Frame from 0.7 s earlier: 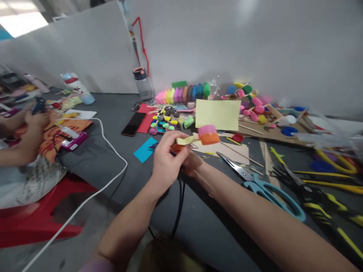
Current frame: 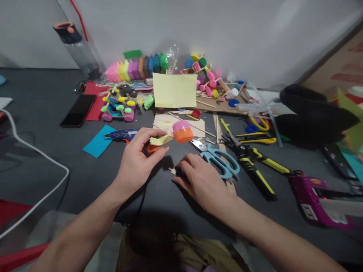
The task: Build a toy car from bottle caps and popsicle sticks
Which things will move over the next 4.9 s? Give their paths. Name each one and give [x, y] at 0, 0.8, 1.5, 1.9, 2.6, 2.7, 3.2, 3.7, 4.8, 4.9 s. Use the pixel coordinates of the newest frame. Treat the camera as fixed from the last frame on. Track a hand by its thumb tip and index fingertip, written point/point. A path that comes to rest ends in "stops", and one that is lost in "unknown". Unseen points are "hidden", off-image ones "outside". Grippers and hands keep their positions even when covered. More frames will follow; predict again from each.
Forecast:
toy car with orange, green and pink bottle-cap wheels: [166, 138] [174, 152] [187, 166] [185, 163] [185, 161] [185, 161] [184, 160] [184, 161] [182, 157] [182, 158]
small glued wooden stick piece: [172, 171] [195, 168] [202, 175] [200, 168] [198, 167] [198, 167] [198, 166] [199, 165] [197, 159] [197, 160]
left hand: [167, 146]/[165, 135] [173, 154]/[170, 142] [184, 166]/[184, 152] [182, 164]/[180, 150] [184, 161]/[181, 149] [184, 161]/[181, 148] [184, 160]/[179, 149] [183, 161]/[179, 149] [181, 156]/[176, 145] [181, 156]/[175, 145]
right hand: [177, 178]/[181, 173] [200, 165]/[198, 174] [208, 168]/[216, 183] [205, 170]/[206, 170] [205, 167]/[207, 172] [205, 167]/[207, 172] [204, 166]/[207, 169] [205, 166]/[208, 170] [209, 161]/[208, 163] [208, 160]/[206, 164]

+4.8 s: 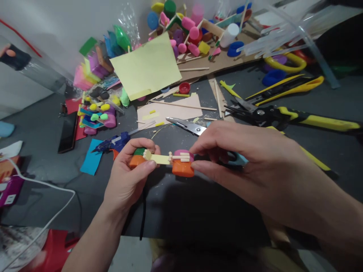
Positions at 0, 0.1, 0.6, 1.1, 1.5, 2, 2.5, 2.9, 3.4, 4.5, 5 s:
toy car with orange, green and pink bottle-cap wheels: [161, 160] [161, 160] [161, 160] [159, 157] [167, 155] [171, 157] [173, 158] stops
small glued wooden stick piece: [183, 157] [183, 158] [183, 157] [178, 151] [182, 148] [181, 153] [181, 155] stops
left hand: [159, 160]/[151, 146] [159, 160]/[150, 146] [160, 161]/[150, 146] [156, 155]/[148, 142] [165, 162]/[151, 132] [170, 159]/[171, 149] [170, 157]/[172, 152] [170, 156]/[174, 156] stops
right hand: [195, 157]/[195, 161] [194, 157]/[194, 162] [194, 155]/[193, 162] [180, 172]/[183, 140] [188, 159]/[183, 148] [182, 160]/[180, 152] [188, 155]/[189, 154] [186, 155]/[187, 156] stops

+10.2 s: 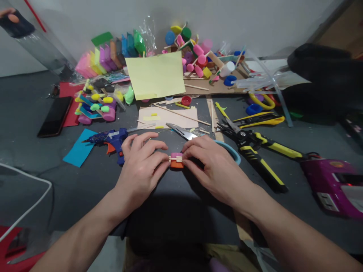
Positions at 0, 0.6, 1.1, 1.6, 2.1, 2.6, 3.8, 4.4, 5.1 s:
toy car with orange, green and pink bottle-cap wheels: [171, 160] [171, 160] [171, 160] [172, 160] [171, 160] [170, 160] [165, 147] stops
small glued wooden stick piece: [178, 159] [178, 159] [178, 159] [177, 159] [178, 159] [178, 159] [177, 143] stops
left hand: [168, 157]/[168, 161] [168, 157]/[168, 161] [168, 157]/[168, 161] [168, 157]/[168, 161] [168, 157]/[167, 161] [168, 158]/[165, 160] [128, 132]/[134, 129] [152, 157]/[151, 146] [62, 117]/[73, 119]
right hand: [184, 157]/[182, 161] [184, 158]/[182, 161] [184, 157]/[182, 161] [184, 157]/[182, 160] [184, 157]/[182, 161] [188, 155]/[186, 159] [221, 128]/[210, 130] [205, 123]/[208, 113] [206, 122]/[208, 114]

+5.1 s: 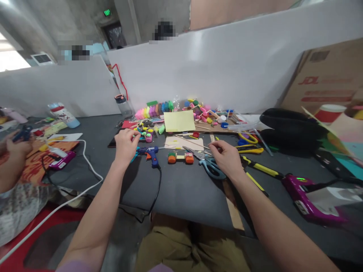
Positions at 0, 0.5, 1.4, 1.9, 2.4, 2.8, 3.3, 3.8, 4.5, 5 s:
pale yellow paper sheet: [179, 121] [179, 121] [179, 121] [179, 121] [175, 131] [183, 128] [193, 125] stops
left hand: [139, 134]/[141, 136] [168, 141]/[166, 135] [164, 113]/[163, 109] [168, 112]/[166, 109] [171, 124]/[170, 122] unknown
right hand: [206, 145]/[208, 142] [208, 144]/[209, 142] [210, 146]/[207, 150] [210, 147]/[207, 150] stops

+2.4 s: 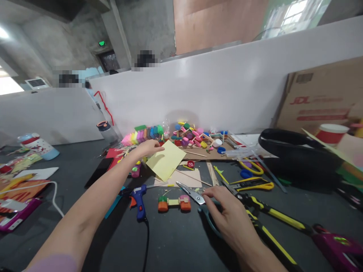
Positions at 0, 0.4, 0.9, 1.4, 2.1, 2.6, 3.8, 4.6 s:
pale yellow paper sheet: [166, 160] [174, 157] [185, 153] stops
right hand: [206, 195]/[202, 199] [206, 195]/[204, 200] [207, 196]/[203, 200] [203, 198]/[200, 201] [204, 195]/[201, 198] [205, 197]/[201, 198] [202, 197]/[201, 199] [166, 160]/[169, 164]

